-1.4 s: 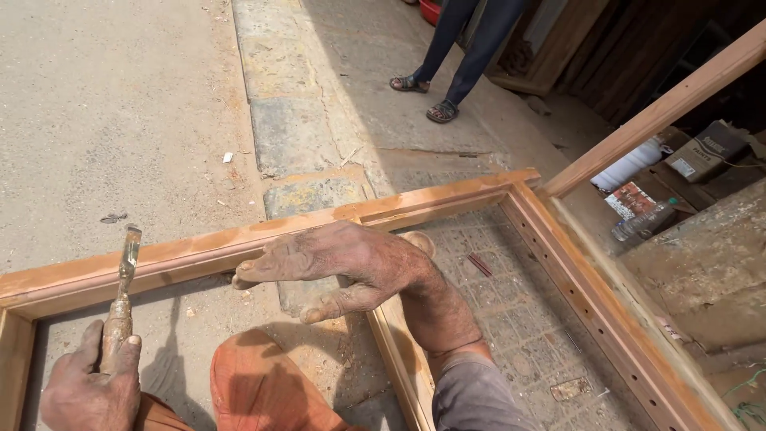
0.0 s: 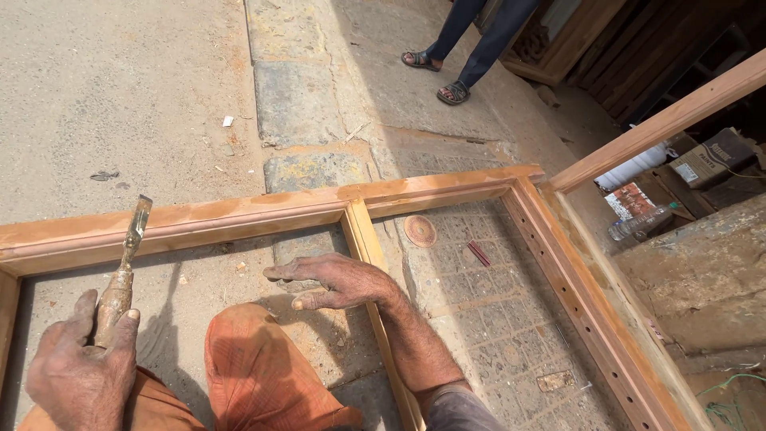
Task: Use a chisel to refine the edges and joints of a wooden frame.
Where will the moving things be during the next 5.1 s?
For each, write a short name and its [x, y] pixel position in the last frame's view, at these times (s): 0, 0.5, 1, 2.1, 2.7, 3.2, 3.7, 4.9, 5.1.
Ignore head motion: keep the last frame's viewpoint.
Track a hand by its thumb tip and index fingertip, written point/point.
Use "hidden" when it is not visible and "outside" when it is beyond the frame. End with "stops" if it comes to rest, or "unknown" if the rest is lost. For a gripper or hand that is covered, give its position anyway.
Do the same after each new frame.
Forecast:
wooden-handled chisel: [123, 275] [128, 289] [187, 266] [92, 238] [55, 269] [60, 278] [86, 246] [119, 312] [135, 325]
left hand: [132, 320]/[86, 303] [134, 341]/[87, 324] [200, 316]/[165, 296] [42, 428]/outside outside [38, 429]/outside [44, 427]/outside [123, 352]/[107, 356] [120, 362]/[86, 354]
right hand: [298, 312]/[270, 270] [291, 336]/[267, 304] [232, 294]/[220, 271] [108, 245]/[100, 237] [70, 257]/[27, 257] [87, 261]/[41, 257] [105, 252]/[70, 239] [124, 305]/[125, 293] [158, 313]/[143, 290]

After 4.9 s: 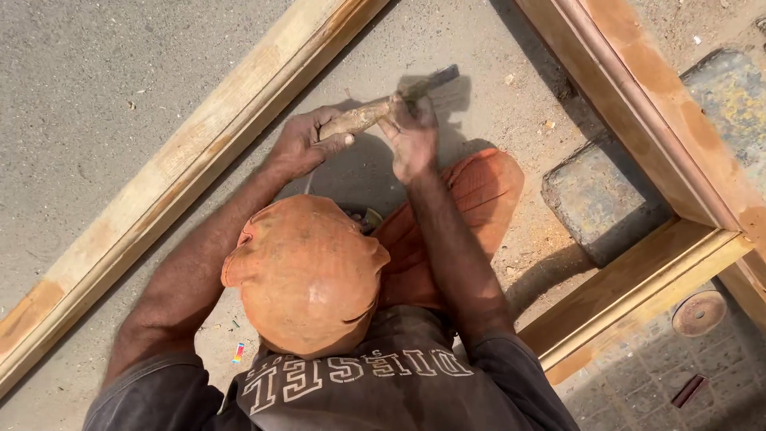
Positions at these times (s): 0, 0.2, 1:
wooden-handled chisel: [389, 105] [383, 127] [507, 26]
left hand: [351, 147]/[348, 124] [342, 153]/[339, 115] [238, 188]/[195, 140]
right hand: [398, 103]/[413, 89] [407, 128]/[424, 99] [464, 21]/[466, 29]

